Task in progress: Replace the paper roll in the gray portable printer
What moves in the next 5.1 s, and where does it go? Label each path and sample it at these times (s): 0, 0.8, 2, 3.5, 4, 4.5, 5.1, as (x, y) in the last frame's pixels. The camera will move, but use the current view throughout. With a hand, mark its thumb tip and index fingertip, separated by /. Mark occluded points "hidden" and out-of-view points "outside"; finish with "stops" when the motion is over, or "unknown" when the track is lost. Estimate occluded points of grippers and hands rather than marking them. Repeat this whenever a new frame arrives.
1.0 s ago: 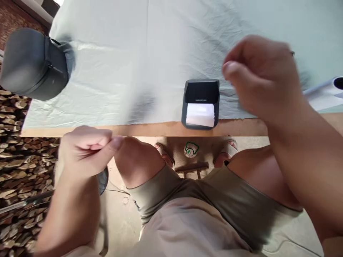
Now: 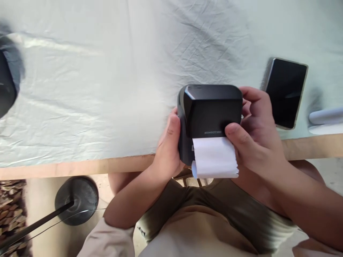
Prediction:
gray portable printer: (209, 123) (209, 122) hidden (194, 114) (195, 112) (202, 116) (208, 121)
short white paper roll: hidden hidden (222, 121) (238, 104) (238, 104) (238, 104) hidden
long white paper roll: (327, 120) (327, 120) (327, 120) (327, 120) outside hidden (231, 121)
right hand: (221, 123)/(225, 95) (231, 114)/(260, 87) (231, 127)/(215, 104) unknown

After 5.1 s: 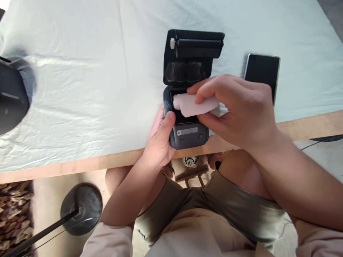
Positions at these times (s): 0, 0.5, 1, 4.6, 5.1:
long white paper roll: (197, 104) (197, 102) (195, 107) (202, 132) (296, 51)
right hand: (206, 103)/(197, 111) (209, 101)/(203, 109) (211, 105)/(199, 114) (208, 122)/(204, 118) (312, 39)/(270, 42)

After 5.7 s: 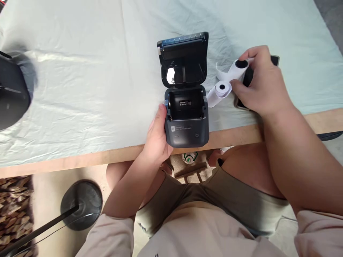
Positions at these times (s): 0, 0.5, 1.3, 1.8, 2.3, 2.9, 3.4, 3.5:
short white paper roll: (219, 94) (216, 92) (250, 81) (241, 85) (212, 97) (196, 101) (198, 119) (199, 122)
left hand: (160, 97)/(181, 103) (164, 97)/(183, 102) (166, 96)/(182, 104) (171, 96)/(181, 105) (170, 99)/(181, 105) (170, 99)/(183, 102) (195, 122)/(180, 104) (196, 125)/(183, 105)
right hand: (235, 89)/(241, 63) (213, 100)/(207, 87) (240, 98)/(251, 55) (209, 107)/(201, 69) (198, 112)/(174, 92) (201, 102)/(195, 107) (211, 109)/(206, 88) (213, 112)/(218, 65)

